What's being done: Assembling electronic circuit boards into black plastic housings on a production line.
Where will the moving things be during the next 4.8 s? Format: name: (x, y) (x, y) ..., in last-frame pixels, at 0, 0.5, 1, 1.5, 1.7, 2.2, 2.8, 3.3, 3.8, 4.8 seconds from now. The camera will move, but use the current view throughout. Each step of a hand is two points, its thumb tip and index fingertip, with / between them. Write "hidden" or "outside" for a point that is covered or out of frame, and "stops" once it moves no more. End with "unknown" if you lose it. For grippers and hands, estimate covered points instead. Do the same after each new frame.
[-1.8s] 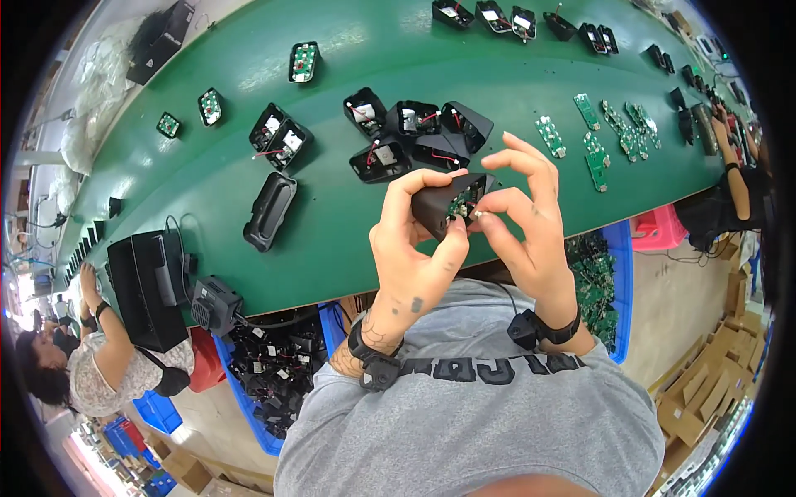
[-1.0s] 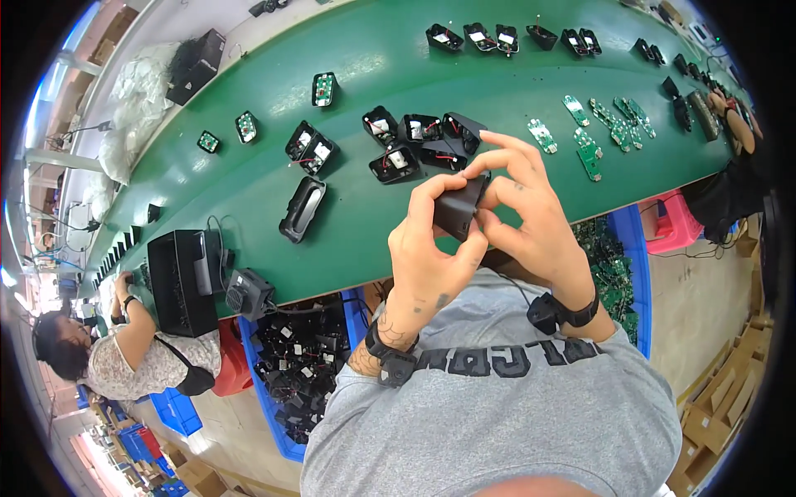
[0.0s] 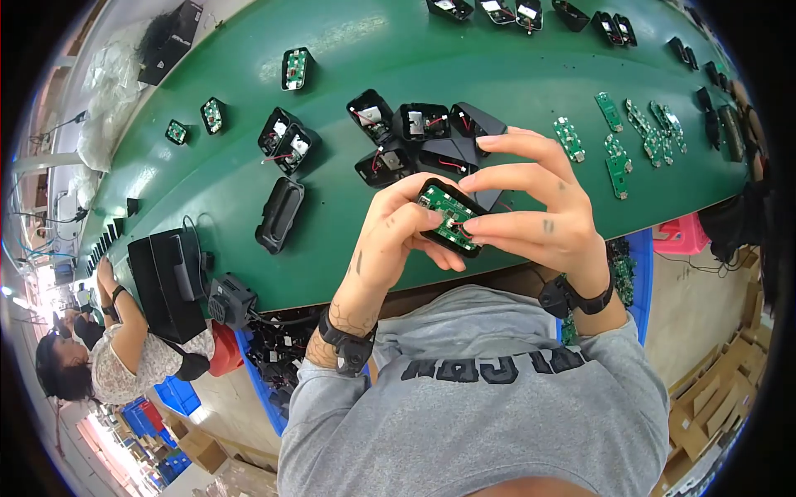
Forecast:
black housing with circuit board: (450, 217) (449, 194) (439, 187) (354, 42) (352, 42) (344, 41) stops
black plastic housing: (450, 6) (450, 6) (450, 6) (450, 6) (450, 6) (453, 16) (453, 210) (468, 210) (489, 218) (461, 240)
green circuit board: (570, 139) (570, 139) (570, 139) (570, 139) (568, 143) (578, 141) (507, 230) (489, 217) (491, 219) hidden
left hand: (430, 215)/(461, 193) (460, 207)/(448, 165) (438, 192)/(451, 177) (343, 39)/(345, 31) (404, 8)/(386, 10) (451, 13)/(453, 2) (466, 203)/(454, 161) (482, 214)/(472, 164) (504, 252)/(475, 157) (465, 267)/(443, 188)
right hand: (488, 241)/(483, 222) (482, 197)/(484, 189) (489, 236)/(468, 216) (560, 147)/(567, 125) (559, 147)/(561, 126) (578, 142)/(579, 125) (527, 208)/(528, 191) (511, 207)/(512, 189) (509, 203)/(503, 187) (465, 274)/(446, 204)

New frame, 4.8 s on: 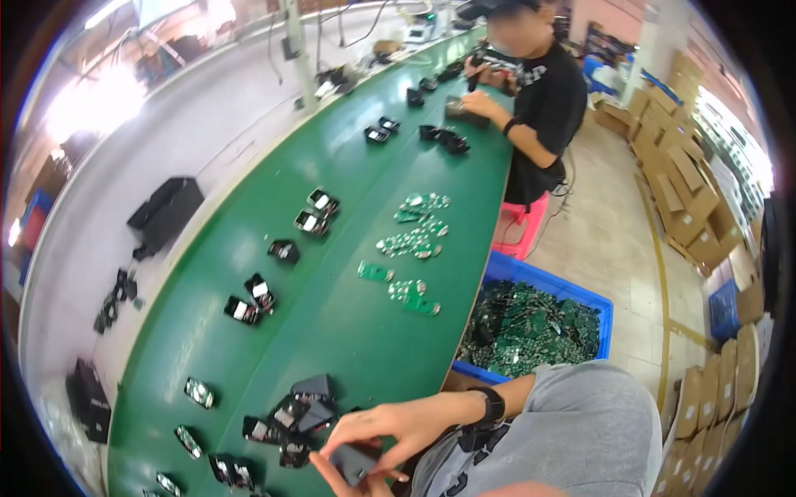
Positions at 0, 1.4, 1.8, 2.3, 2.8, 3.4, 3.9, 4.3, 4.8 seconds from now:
black plastic housing: (353, 462) (322, 450) (340, 431) (333, 442) stops
green circuit board: hidden (319, 448) (328, 434) (319, 448) (325, 446) (332, 446) (331, 446) (336, 443) hidden
left hand: (381, 466)/(323, 441) (348, 438)/(292, 430) (370, 428)/(315, 414) (353, 446)/(316, 427) (361, 445)/(319, 428) (363, 446)/(324, 431) (357, 449)/(317, 442) (361, 447)/(322, 440) (365, 447)/(325, 438)
right hand: (378, 473)/(327, 453) (357, 455)/(343, 447) (362, 440)/(357, 437) (357, 434)/(339, 428) (354, 429)/(351, 426) (355, 417)/(354, 416) (361, 434)/(359, 426) stops

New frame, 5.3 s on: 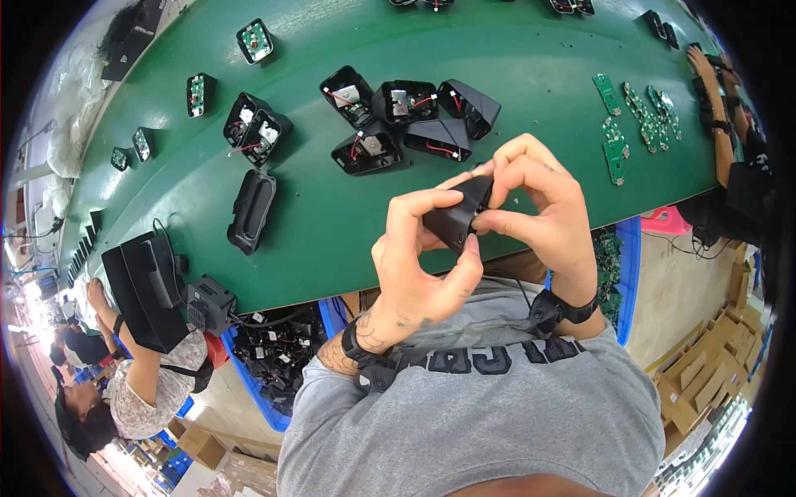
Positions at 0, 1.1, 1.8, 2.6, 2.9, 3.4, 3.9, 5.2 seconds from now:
black plastic housing: (458, 212) (448, 212) (412, 94) (330, 49) (297, 36) stops
green circuit board: hidden (458, 211) (425, 94) (332, 48) (295, 36) stops
black plastic housing: outside outside outside outside (393, 75) (424, 187) (463, 208) (464, 217)
green circuit board: (614, 163) (614, 163) (614, 163) (598, 151) (590, 146) (536, 210) (526, 260) (510, 228)
green circuit board with white components: (614, 134) (614, 134) (614, 134) (561, 152) (557, 145) stops
left hand: (470, 240)/(448, 191) (456, 229)/(425, 188) (391, 104)/(394, 64) outside (374, 58)/(398, 31) (438, 203)/(429, 127) (469, 208)/(466, 147) (484, 223)/(477, 166)
right hand: (481, 224)/(500, 205) (476, 214)/(482, 204) (569, 195)/(564, 177) (579, 168)/(576, 138) (598, 153)/(611, 138) (547, 190)/(559, 170) (533, 247)/(552, 219) (523, 214)/(531, 187)

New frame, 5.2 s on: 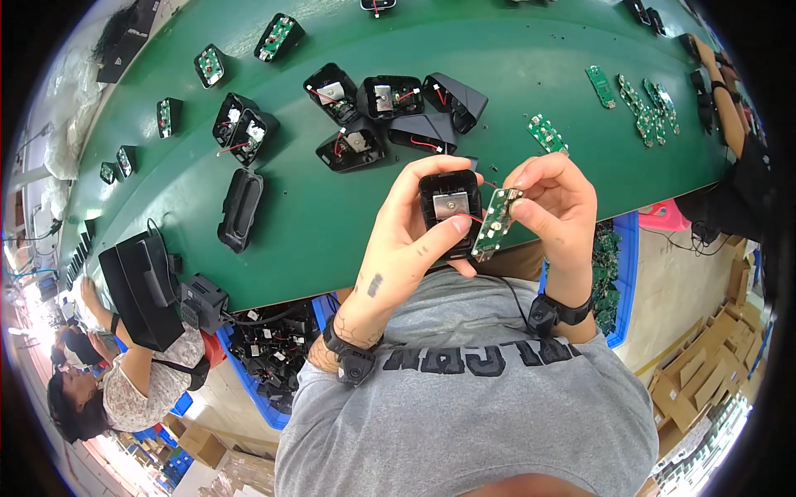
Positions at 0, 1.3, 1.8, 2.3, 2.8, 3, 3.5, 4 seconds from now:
black plastic housing: (451, 212) (463, 204) (469, 224) (475, 222) (474, 218) (474, 216) (465, 211) (456, 196)
green circuit board: (496, 224) (465, 213) (468, 226) (475, 230) (470, 224) (470, 222) (465, 214) (455, 196)
left hand: (469, 219)/(462, 160) (492, 246)/(439, 132) (465, 251)/(461, 153) (482, 256)/(448, 146) (488, 242)/(466, 157) (485, 241)/(466, 160) (480, 237)/(455, 153) (481, 224)/(451, 149)
right hand: (511, 209)/(519, 182) (478, 219)/(486, 177) (483, 250)/(477, 189) (490, 247)/(490, 165) (470, 226)/(473, 175) (470, 221)/(475, 174) (469, 212)/(469, 157) (476, 214)/(480, 191)

